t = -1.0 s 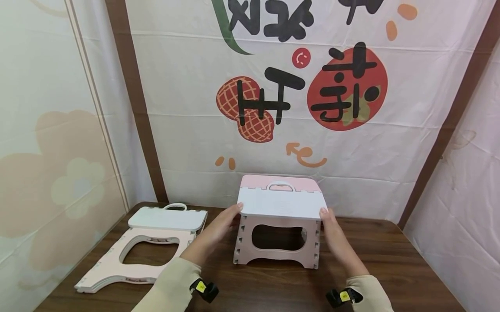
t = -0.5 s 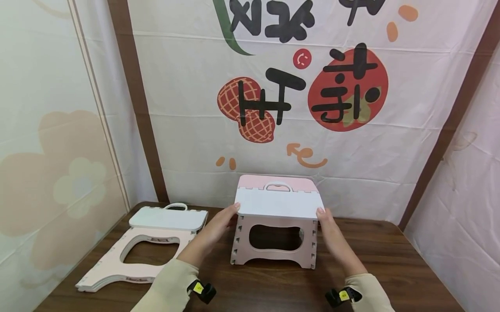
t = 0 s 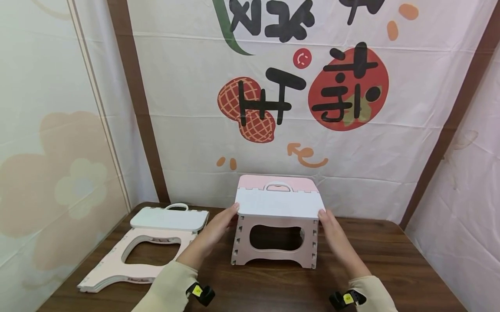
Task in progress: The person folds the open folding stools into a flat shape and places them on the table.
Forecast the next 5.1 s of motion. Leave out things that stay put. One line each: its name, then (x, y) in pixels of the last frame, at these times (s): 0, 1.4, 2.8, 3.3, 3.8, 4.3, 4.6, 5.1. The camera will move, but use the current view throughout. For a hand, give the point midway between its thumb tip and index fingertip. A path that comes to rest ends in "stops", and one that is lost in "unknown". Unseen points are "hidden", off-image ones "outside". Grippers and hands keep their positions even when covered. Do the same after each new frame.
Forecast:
left hand: (229, 206) (235, 241) stops
right hand: (309, 208) (295, 244) stops

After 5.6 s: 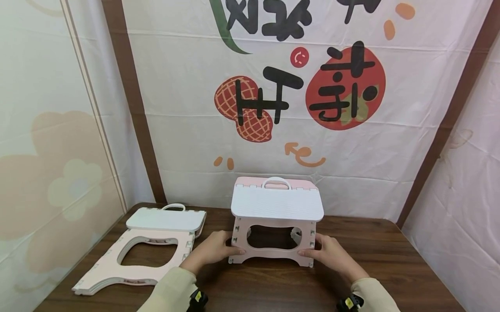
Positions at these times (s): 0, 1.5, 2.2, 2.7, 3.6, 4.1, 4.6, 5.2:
right hand: (290, 245) (290, 245) (289, 244) (289, 244) (289, 243) (289, 242) (289, 243) (294, 235)

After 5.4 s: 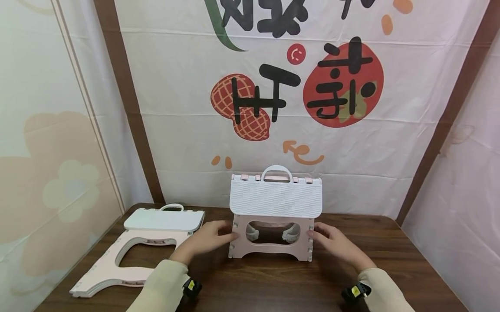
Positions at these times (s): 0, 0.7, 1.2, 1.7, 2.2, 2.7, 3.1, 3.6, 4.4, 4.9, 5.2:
left hand: (229, 229) (226, 213) stops
right hand: (296, 229) (299, 219) stops

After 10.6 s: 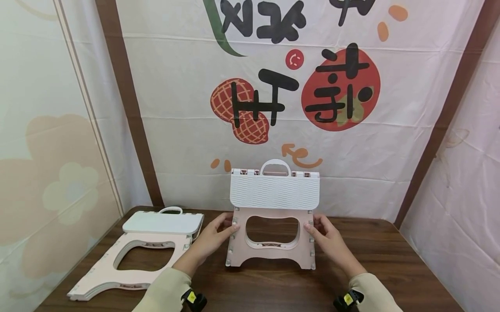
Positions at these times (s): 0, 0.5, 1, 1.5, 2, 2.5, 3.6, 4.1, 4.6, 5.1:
pink and white folding stool: (273, 215) (273, 216) (273, 219) (273, 223) (273, 227) (273, 230) (276, 233) (286, 233) (299, 236) (317, 240)
left hand: (229, 219) (229, 221) (230, 224) (230, 225) (229, 228) (230, 230) (231, 235) (240, 239) (254, 242) (270, 246)
right hand: (296, 222) (296, 223) (296, 225) (296, 227) (295, 231) (295, 233) (299, 236) (309, 237) (319, 241) (336, 243)

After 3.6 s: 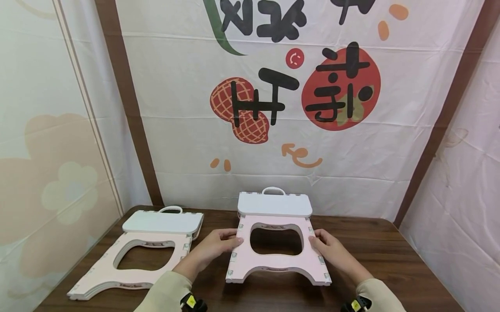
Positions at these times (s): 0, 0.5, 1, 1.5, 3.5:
pink and white folding stool: (276, 232) (286, 233) (299, 236) (317, 240) (366, 247)
left hand: (231, 235) (240, 238) (254, 242) (270, 246) (323, 253)
right hand: (299, 236) (309, 237) (318, 240) (336, 243) unknown

